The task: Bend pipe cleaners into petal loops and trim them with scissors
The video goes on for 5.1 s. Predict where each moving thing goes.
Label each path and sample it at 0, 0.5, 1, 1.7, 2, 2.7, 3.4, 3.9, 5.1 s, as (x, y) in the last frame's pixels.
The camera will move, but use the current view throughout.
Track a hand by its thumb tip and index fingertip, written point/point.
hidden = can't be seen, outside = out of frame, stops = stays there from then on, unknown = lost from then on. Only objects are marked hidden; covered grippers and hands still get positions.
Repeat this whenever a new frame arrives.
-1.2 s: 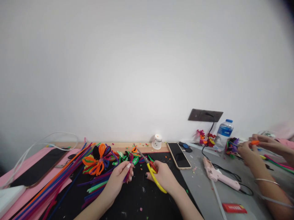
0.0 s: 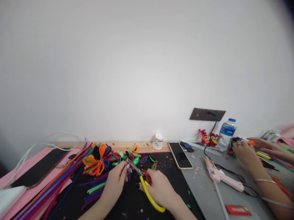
scissors with yellow and red handles: (143, 177) (144, 177) (148, 177) (144, 175) (144, 175) (144, 176) (161, 158) (160, 161) (163, 162)
magenta and purple pipe cleaner petal: (127, 171) (127, 173) (126, 177) (128, 174) (128, 175) (127, 175) (131, 178) (140, 174) (140, 177)
left hand: (130, 166)/(131, 171) (131, 164)/(133, 173) (132, 168)/(131, 176) (131, 164)/(133, 170) (131, 164)/(133, 171) (132, 165)/(134, 172) (134, 167)/(137, 172) (138, 170)/(136, 171) (141, 175)/(139, 181)
right hand: (141, 186)/(148, 183) (143, 185)/(150, 184) (147, 186)/(154, 183) (141, 188)/(149, 181) (144, 188)/(149, 181) (144, 186)/(149, 184) (163, 163)/(165, 163) (162, 158)/(160, 158) (144, 172)/(147, 181)

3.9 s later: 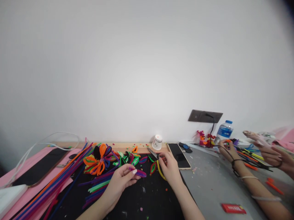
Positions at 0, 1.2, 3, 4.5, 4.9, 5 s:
magenta and purple pipe cleaner petal: (139, 174) (140, 176) (145, 183) (143, 178) (141, 180) (141, 180)
left hand: (138, 170)/(136, 170) (141, 174)/(138, 180) unknown
right hand: (161, 158)/(159, 158) (144, 172)/(147, 180) (144, 172)/(144, 184) (140, 176)/(142, 187) (142, 173)/(146, 182) (143, 171)/(147, 181)

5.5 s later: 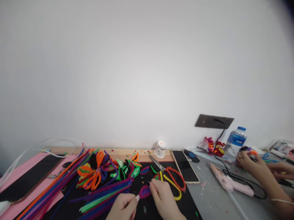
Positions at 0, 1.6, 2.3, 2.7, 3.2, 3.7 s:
magenta and purple pipe cleaner petal: (145, 192) (147, 176) stops
purple pipe cleaner: hidden hidden (135, 208) (135, 207) (142, 197) (142, 196)
right hand: (151, 182)/(154, 196) (155, 178)/(152, 182) (149, 189)/(146, 184) (148, 188)/(144, 184) (147, 188)/(147, 194) (147, 191)/(147, 197)

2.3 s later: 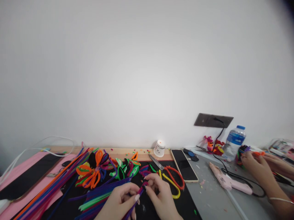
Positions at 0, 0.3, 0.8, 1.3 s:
purple pipe cleaner: (133, 206) (133, 205) (141, 195) (140, 194)
right hand: (147, 187)/(144, 182) (147, 186)/(143, 183) (145, 187)/(146, 192) (146, 189)/(146, 195)

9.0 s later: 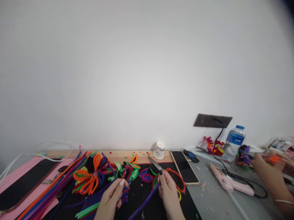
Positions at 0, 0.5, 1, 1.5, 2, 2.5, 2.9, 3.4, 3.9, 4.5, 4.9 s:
magenta pipe cleaner: (123, 178) (142, 202) (138, 196) (134, 184) (135, 191) (137, 195) (137, 196) (138, 197) (135, 207) (135, 212) (134, 204)
purple pipe cleaner: (145, 202) (142, 188) stops
right hand: (160, 173)/(160, 180) (145, 187)/(145, 191) (153, 178)/(153, 186) (142, 192)/(142, 189) (138, 205)/(141, 203) (138, 217)/(141, 212) (145, 201)/outside outside/(137, 218) (144, 209)/(135, 208) outside outside

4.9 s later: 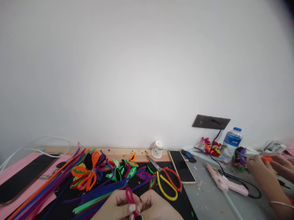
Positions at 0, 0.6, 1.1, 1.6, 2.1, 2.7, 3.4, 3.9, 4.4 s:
magenta pipe cleaner: (131, 200) (123, 186) (120, 183) (128, 185) (131, 189) (125, 188) hidden hidden hidden
purple pipe cleaner: (139, 186) (138, 190) (135, 178) (131, 185) (128, 183) (126, 186) (134, 208) (134, 205) (137, 198)
left hand: (137, 204)/(139, 203) (129, 182)/(130, 178) (127, 180)/(126, 180) (131, 189)/(130, 198) (129, 194)/(135, 197) (130, 184)/(129, 195) (134, 196)/(135, 187) unknown
right hand: outside/(134, 217) (151, 190)/(143, 187) (149, 184)/(144, 182) (142, 191)/(135, 190) (139, 195)/(136, 196) (135, 200)/(136, 191) (137, 195)/(140, 194) (133, 209)/(134, 192) (142, 183)/(145, 189)

